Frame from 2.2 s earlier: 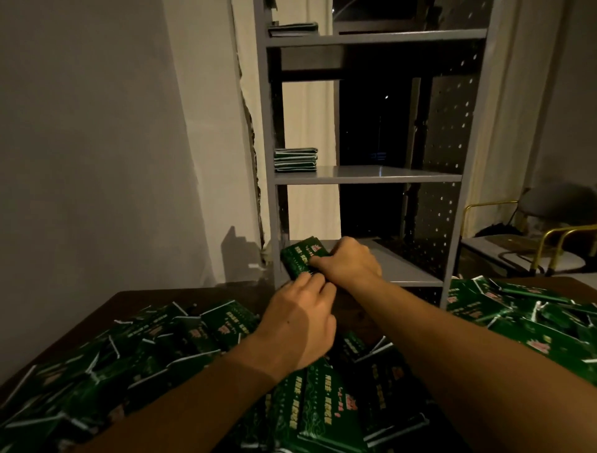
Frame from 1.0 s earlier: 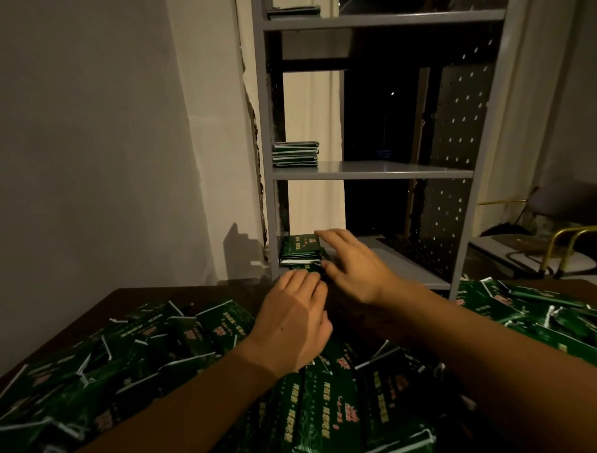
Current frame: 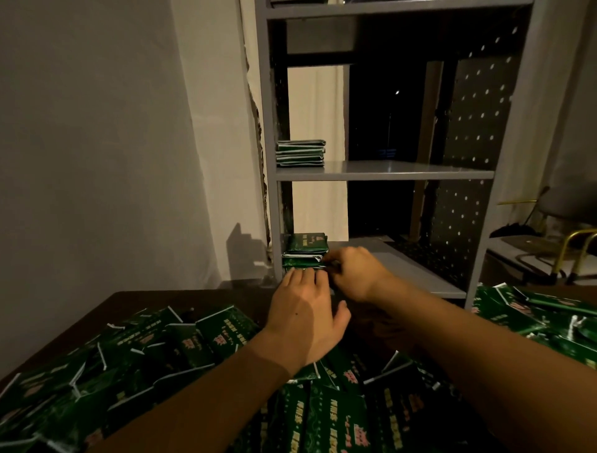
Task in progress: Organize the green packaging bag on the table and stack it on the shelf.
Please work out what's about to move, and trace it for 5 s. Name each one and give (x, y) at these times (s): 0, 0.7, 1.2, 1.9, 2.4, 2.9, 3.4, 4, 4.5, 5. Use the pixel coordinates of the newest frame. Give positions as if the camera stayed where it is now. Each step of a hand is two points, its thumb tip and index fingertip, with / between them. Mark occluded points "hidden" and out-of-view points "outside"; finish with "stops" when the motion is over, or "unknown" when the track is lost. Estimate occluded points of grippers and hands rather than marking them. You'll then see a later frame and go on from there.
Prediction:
stack of green packets: hidden hidden hidden hidden outside outside (360, 386) (342, 394) (402, 408) (417, 428)
left hand: (344, 299)/(323, 290) (346, 299)/(332, 277) (333, 392)/(329, 373) outside/(427, 419) outside/(413, 421) outside/(414, 419) (350, 411)/(350, 397) (330, 402)/(321, 393) (374, 409)/(329, 354) outside/(353, 359)
right hand: (327, 267)/(320, 260) (354, 274)/(342, 267) (448, 395)/(459, 404) (441, 436)/(434, 394) (449, 421)/(423, 430) outside/(425, 409) (485, 410)/(495, 433) (498, 413)/(495, 384) (473, 437)/(467, 374) (454, 448)/(467, 373)

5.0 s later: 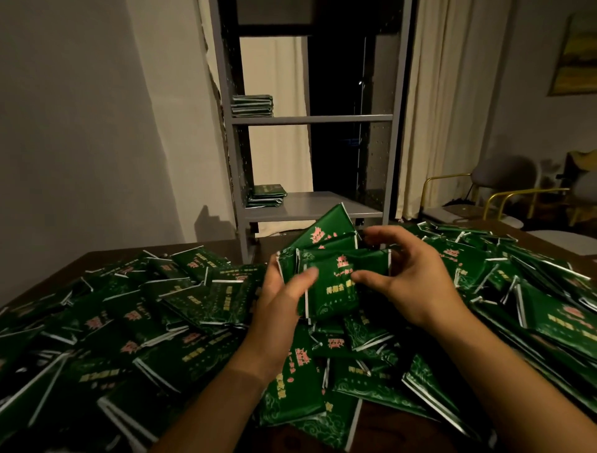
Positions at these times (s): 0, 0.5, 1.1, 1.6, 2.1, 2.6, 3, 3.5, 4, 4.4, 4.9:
stack of green packets: (328, 266) (299, 277) (303, 277) (308, 244) (318, 212) (311, 196) (308, 193) (305, 190) (298, 188) stops
left hand: (324, 269)/(291, 240) (276, 277)/(271, 248) (276, 266)/(274, 251) (320, 225)/(306, 233) (334, 192)/(322, 200) (301, 207)/(300, 208) (308, 225)/(312, 219) (322, 224)/(316, 211) (316, 224)/(305, 210) (313, 224)/(307, 212) (258, 269)/(282, 252)
right hand: (352, 277)/(359, 231) (311, 292)/(318, 244) (323, 282)/(313, 259) (323, 251)/(320, 237) (341, 240)/(330, 196) (321, 206)/(309, 179) (315, 206)/(320, 184) (317, 208)/(311, 201) (309, 204)/(303, 202) (321, 211)/(316, 207) (330, 248)/(326, 251)

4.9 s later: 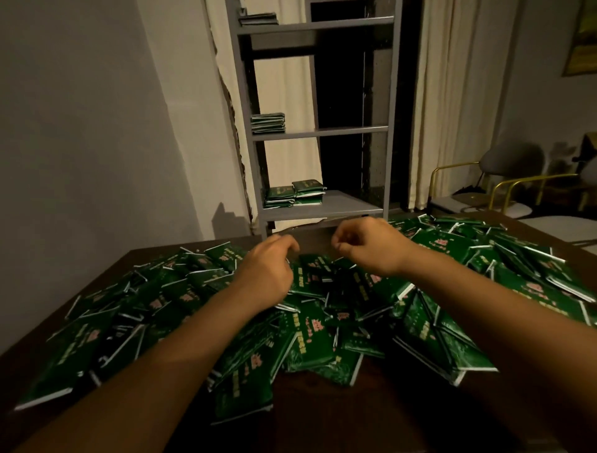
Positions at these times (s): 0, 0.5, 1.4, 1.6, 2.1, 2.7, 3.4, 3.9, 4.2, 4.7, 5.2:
stack of green packets: hidden (274, 286) (255, 260) (251, 266) (219, 247) (233, 251) (246, 250) (261, 258) (262, 256) (267, 238) (256, 282)
left hand: (280, 261)/(298, 247) (249, 290)/(263, 270) (215, 236)/(252, 256) (245, 253)/(250, 259) (214, 245)/(201, 239) (225, 244)/(223, 243) (236, 247)/(238, 239) (248, 251)/(249, 241) (243, 248)/(257, 249) (236, 253)/(232, 239) (223, 261)/(223, 262)
right hand: (335, 243)/(332, 245) (277, 312)/(286, 270) (289, 271)/(272, 254) (283, 273)/(268, 252) (231, 308)/(252, 281) (304, 247)/(301, 235) (269, 274)/(268, 257) (288, 267)/(288, 239) (283, 268)/(279, 248) (294, 247)/(286, 238) (263, 290)/(265, 269)

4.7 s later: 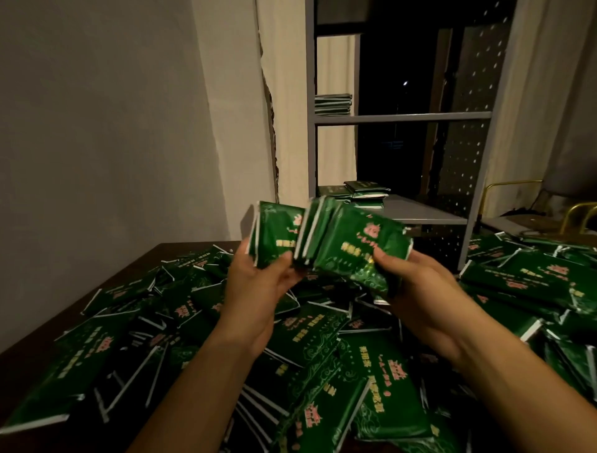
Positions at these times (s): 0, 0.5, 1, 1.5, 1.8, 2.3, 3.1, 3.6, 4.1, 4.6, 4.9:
stack of green packets: (331, 241) (313, 295) (309, 293) (361, 237) (394, 228) (421, 218) (418, 196) (411, 192) (405, 190) stops
left hand: (290, 256)/(285, 238) (275, 266)/(273, 266) (287, 293)/(280, 267) (364, 229)/(349, 229) (391, 211)/(390, 211) (413, 193)/(419, 203) (421, 229)/(428, 220) (428, 216)/(418, 209) (424, 215)/(413, 211) (417, 213)/(413, 207) (405, 234)/(404, 229)
right hand: (369, 256)/(357, 243) (322, 310)/(323, 281) (331, 299)/(330, 264) (391, 231)/(385, 236) (452, 257)/(440, 190) (448, 231)/(452, 194) (437, 213)/(433, 206) (419, 210)/(417, 207) (412, 207)/(409, 206) (416, 211)/(410, 207) (417, 230)/(414, 228)

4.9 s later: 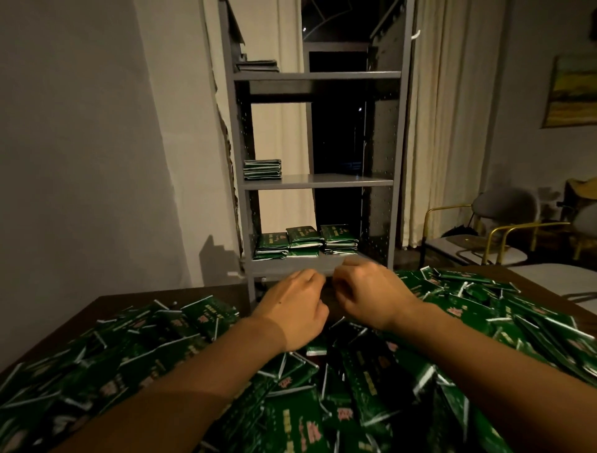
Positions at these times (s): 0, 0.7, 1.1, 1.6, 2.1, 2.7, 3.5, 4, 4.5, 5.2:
stack of green packets: hidden (302, 441) (307, 396) (287, 415) (318, 354) (244, 325) (203, 327) (194, 324) (275, 329) (270, 347)
left hand: (323, 294)/(324, 287) (250, 366)/(274, 344) (249, 359)/(270, 339) (243, 333)/(261, 325) (302, 376)/(296, 341) (236, 311)/(239, 301) (200, 316)/(189, 315) (195, 314)/(178, 316) (250, 321)/(276, 332) (251, 331)/(258, 321)
right hand: (334, 290)/(332, 287) (305, 394)/(310, 361) (293, 408)/(297, 350) (263, 438)/(263, 335) (320, 338)/(342, 284) (282, 343)/(292, 320) outside/(223, 417) (309, 336)/(296, 336) (266, 368)/(261, 353) (295, 354)/(301, 335)

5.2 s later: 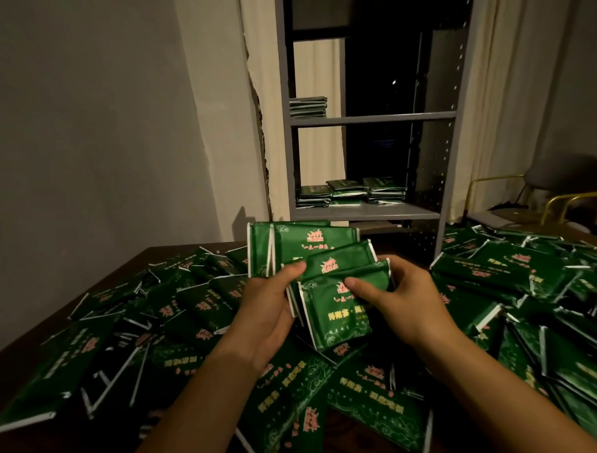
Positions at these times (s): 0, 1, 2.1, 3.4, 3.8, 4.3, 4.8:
stack of green packets: (322, 276) (325, 278) (331, 252) (361, 168) (324, 172) (309, 176) (311, 174)
left hand: (303, 260)/(307, 254) (310, 269)/(308, 255) (312, 240)/(308, 237) (341, 199)/(337, 199) (350, 213)/(336, 210) (339, 207)/(329, 215) (332, 207)/(321, 204)
right hand: (349, 282)/(354, 266) (337, 290)/(359, 245) (348, 264)/(350, 249) (378, 190)/(377, 160) (344, 186)/(336, 170) (322, 191)/(314, 175) (332, 199)/(325, 196)

